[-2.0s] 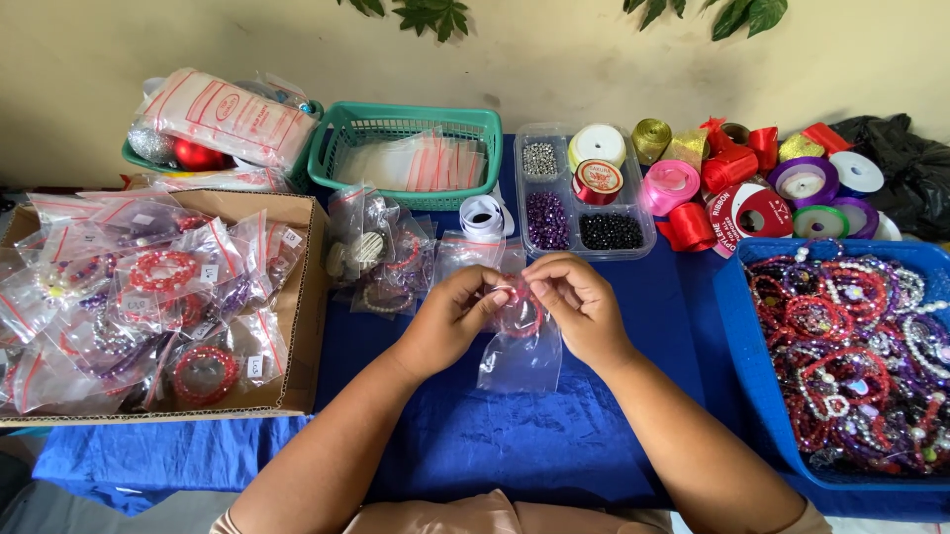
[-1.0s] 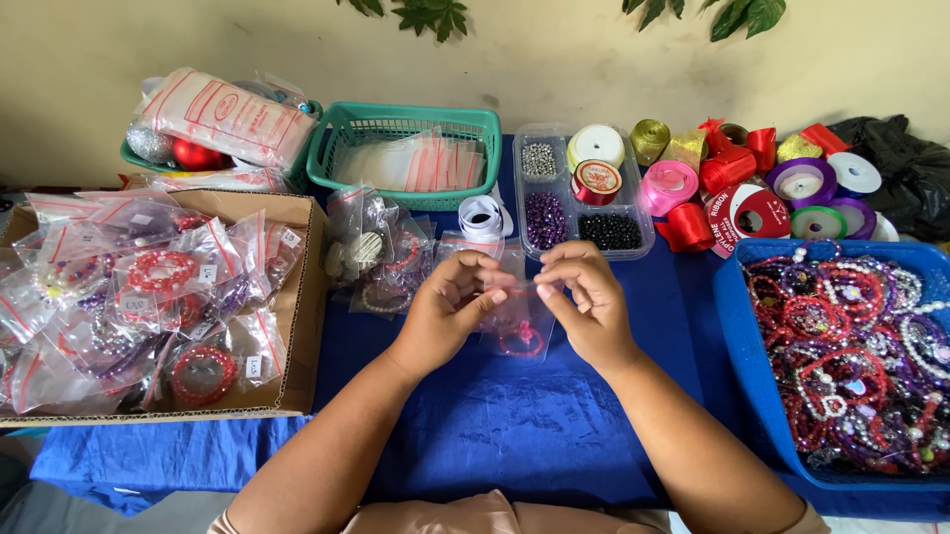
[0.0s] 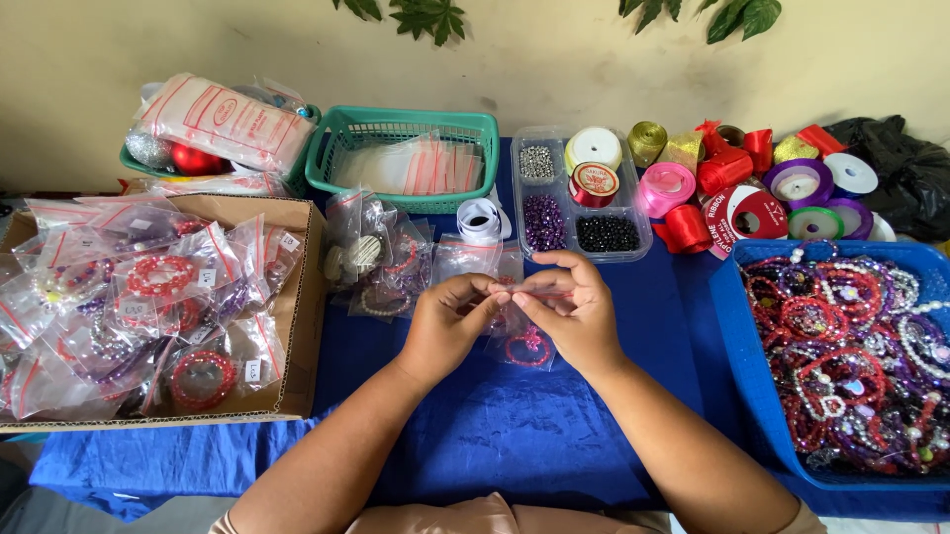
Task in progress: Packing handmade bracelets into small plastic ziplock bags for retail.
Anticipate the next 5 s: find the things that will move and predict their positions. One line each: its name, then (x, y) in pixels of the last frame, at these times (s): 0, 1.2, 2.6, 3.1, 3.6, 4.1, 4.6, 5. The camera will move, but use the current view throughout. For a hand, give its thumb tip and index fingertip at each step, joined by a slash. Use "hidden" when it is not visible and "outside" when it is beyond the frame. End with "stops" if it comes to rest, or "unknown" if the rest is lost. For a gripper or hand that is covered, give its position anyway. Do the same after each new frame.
clear ziplock bag: (522, 329) (478, 288) (490, 296) (490, 296) (490, 296) (490, 296) (490, 296) hidden
pink beaded bracelet: (527, 349) (479, 312) (493, 307) (493, 307) (493, 307) (493, 307) (493, 307) hidden
clear ziplock bag: hidden hidden hidden hidden hidden (418, 172) (442, 185) (497, 294)
left hand: (502, 300)/(502, 296) (444, 255)/(447, 252) (513, 314)/(471, 251) (467, 284)/(465, 241) (455, 284)/(462, 254) (458, 288)/(467, 262) (466, 289)/(468, 264) (509, 330)/(496, 284)
right hand: (522, 298)/(537, 260) (534, 287)/(551, 248) (519, 290)/(525, 274) (477, 214)/(483, 199) (435, 164)/(434, 153) (430, 156)/(431, 145) (487, 184)/(483, 155) (521, 276)/(522, 249)

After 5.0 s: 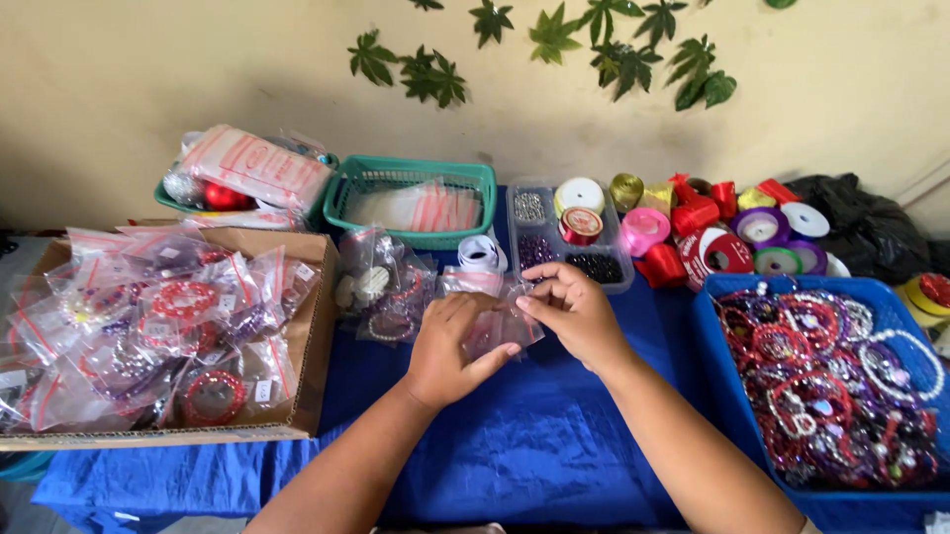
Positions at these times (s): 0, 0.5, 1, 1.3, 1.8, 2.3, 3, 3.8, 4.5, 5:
clear ziplock bag: (502, 317) (506, 341) (499, 335) stops
red beaded bracelet: hidden hidden hidden hidden hidden hidden hidden (750, 321) (583, 287) (523, 264)
left hand: (513, 350)/(502, 307) (532, 365)/(520, 303) (521, 342)/(508, 296) (518, 340)/(508, 304) (506, 323)/(507, 305) (505, 325)/(499, 301) (507, 327)/(502, 307) (506, 328)/(500, 308) (514, 332)/(497, 279) (505, 322)/(490, 286)
right hand: (523, 302)/(524, 278) (534, 324)/(550, 326) (541, 332)/(539, 316) (529, 344)/(532, 334) (515, 334)/(519, 323) (581, 301)/(595, 285) (755, 365)/(736, 341) (759, 292)/(749, 291) (587, 247)/(582, 248) (538, 233)/(528, 235)

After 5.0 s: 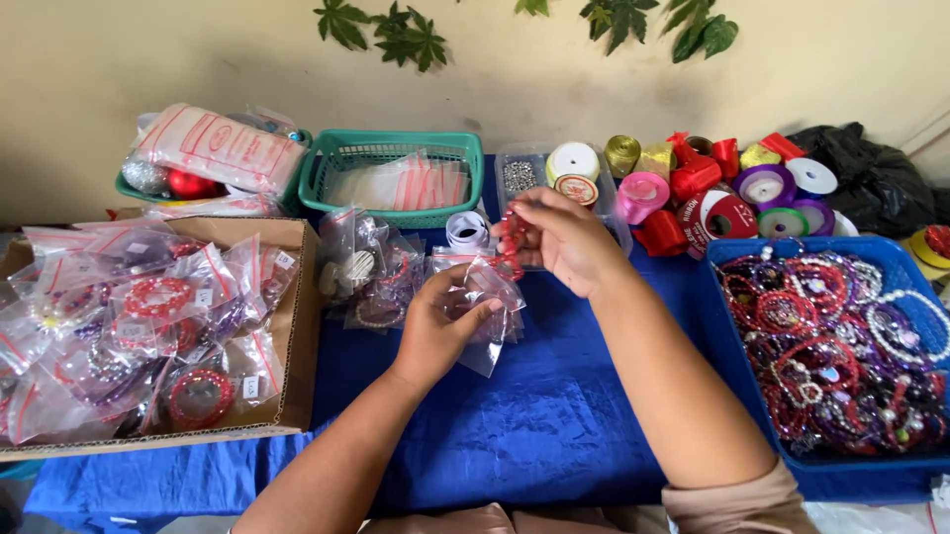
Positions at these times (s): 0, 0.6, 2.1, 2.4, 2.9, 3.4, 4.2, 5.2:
clear ziplock bag: (487, 319) (494, 323) (484, 324) (485, 325) (497, 322) (499, 303) (499, 326) (473, 303)
red beaded bracelet: (509, 243) (523, 258) (497, 284) (479, 299) (493, 319) (497, 308) (494, 339) (477, 318)
left hand: (494, 304)/(476, 267) (500, 314)/(487, 280) (495, 317)/(483, 288) (496, 319)/(486, 285) (507, 337)/(496, 280) (505, 339)/(500, 287) (479, 303)/(485, 305) (445, 280)/(456, 283)
right hand: (523, 209)/(513, 212) (548, 220)/(540, 218) (527, 281)/(528, 265) (511, 294)/(509, 285) (527, 279)/(519, 279) (537, 271)/(540, 247) (500, 308)/(509, 271) (506, 307)/(513, 259)

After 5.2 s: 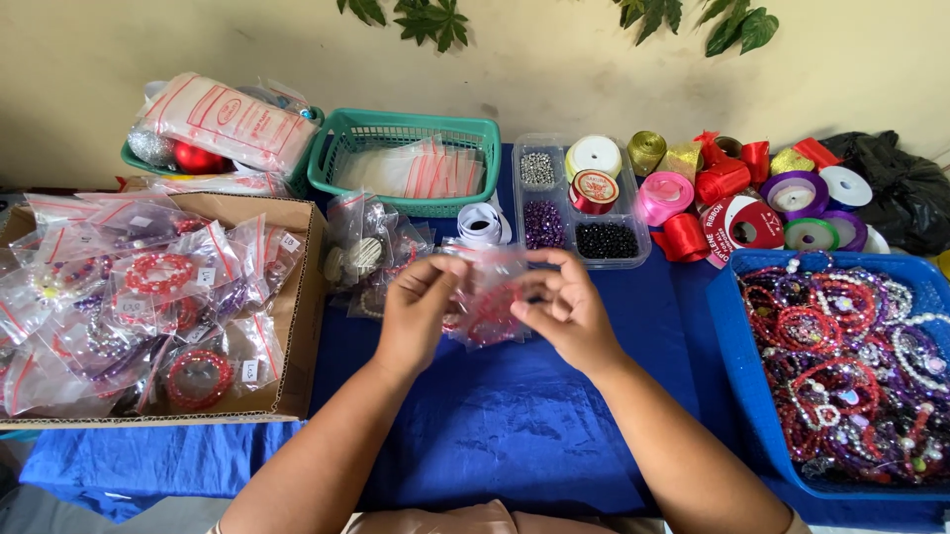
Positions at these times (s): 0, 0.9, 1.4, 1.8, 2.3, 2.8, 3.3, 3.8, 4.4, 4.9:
clear ziplock bag: hidden hidden hidden hidden hidden (398, 172) (390, 146) (486, 226) (508, 304) (529, 317)
clear ziplock bag: hidden hidden hidden hidden hidden (394, 173) (389, 150) (485, 235) (589, 344) (589, 344)
left hand: (461, 272)/(471, 276) (469, 288)/(477, 266) (470, 279)/(474, 265) (460, 278)/(462, 267) (454, 278)/(462, 270) (452, 277)/(459, 271) (454, 277)/(460, 271) (468, 287)/(471, 278) (508, 320)/(512, 298) (539, 355)/(544, 320)
right hand: (521, 304)/(531, 255) (510, 304)/(489, 289) (500, 284)/(498, 270) (442, 178)/(442, 164) (407, 188)/(418, 168) (415, 167)/(407, 154) (410, 143)/(420, 122) (520, 216)/(520, 193) (500, 412)/(552, 381) outside

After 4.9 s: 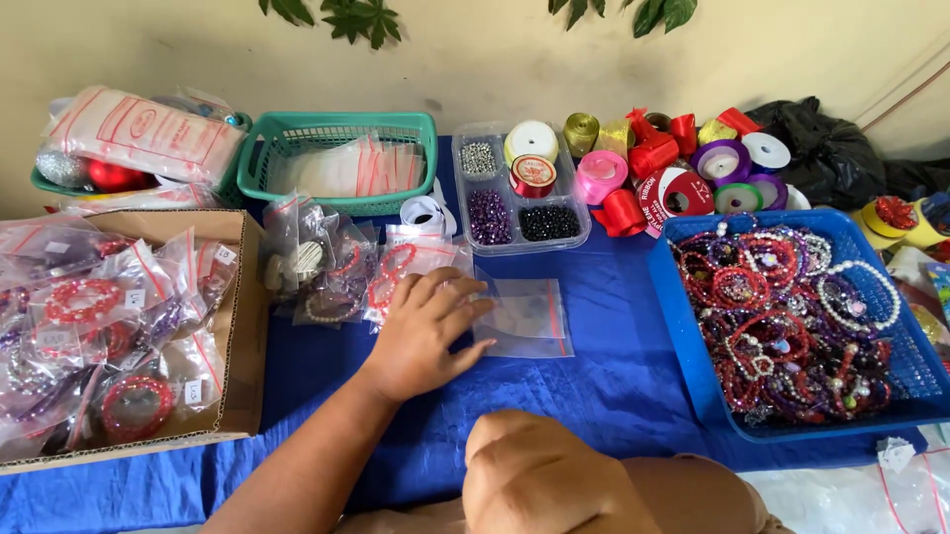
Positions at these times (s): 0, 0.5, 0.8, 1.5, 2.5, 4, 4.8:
left hand: (489, 339)/(490, 302) (470, 311)/(472, 299) (436, 286)/(433, 277) (471, 317)/(462, 281) (492, 346)/(484, 272) (481, 338)/(473, 274) (481, 339)/(475, 270)
right hand: outside (525, 266)/(528, 257) (537, 295)/(520, 265) (511, 299)/(506, 293) (503, 306)/(495, 300) (700, 295)/(711, 295) (729, 227)/(717, 226)

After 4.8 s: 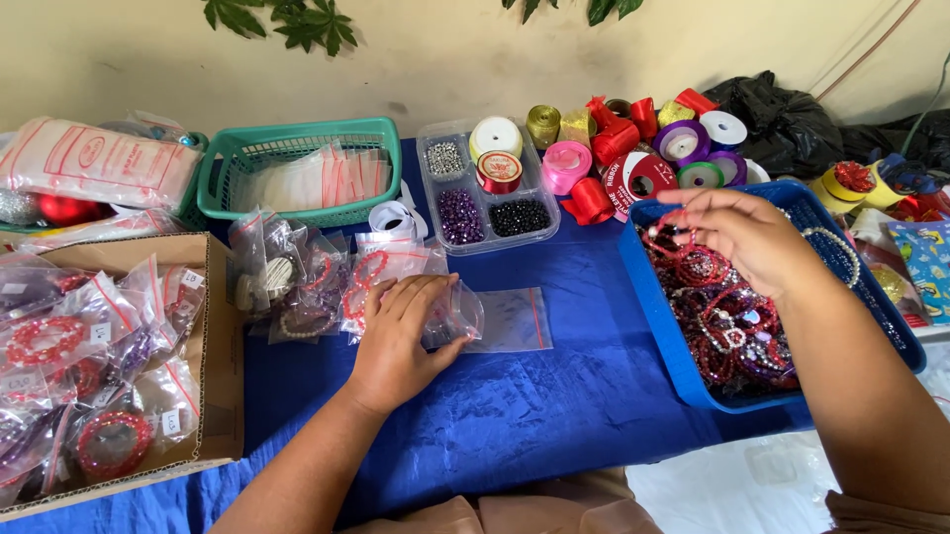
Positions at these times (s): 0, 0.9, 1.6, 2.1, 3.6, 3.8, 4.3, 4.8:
clear ziplock bag: (451, 313) (433, 303) (439, 308) (439, 308) (463, 310) (462, 313) (469, 322) (470, 326)
thin red beaded bracelet: (686, 245) (472, 254) (472, 282) (455, 288) (476, 325) (476, 329) (481, 337) (482, 339)
left hand: (463, 343)/(451, 276) (455, 331)/(423, 262) (458, 331)/(428, 267) (461, 331)/(430, 270) (434, 303)/(439, 293) (435, 302)/(440, 298) (441, 306)/(444, 302) (445, 312)/(446, 305)
right hand: (698, 215)/(686, 214) (463, 267)/(467, 269) (477, 302)/(463, 267) (471, 291)/(479, 270) (481, 285)/(476, 275) (475, 291)/(472, 279) (461, 306)/(464, 258) (462, 307)/(471, 247)

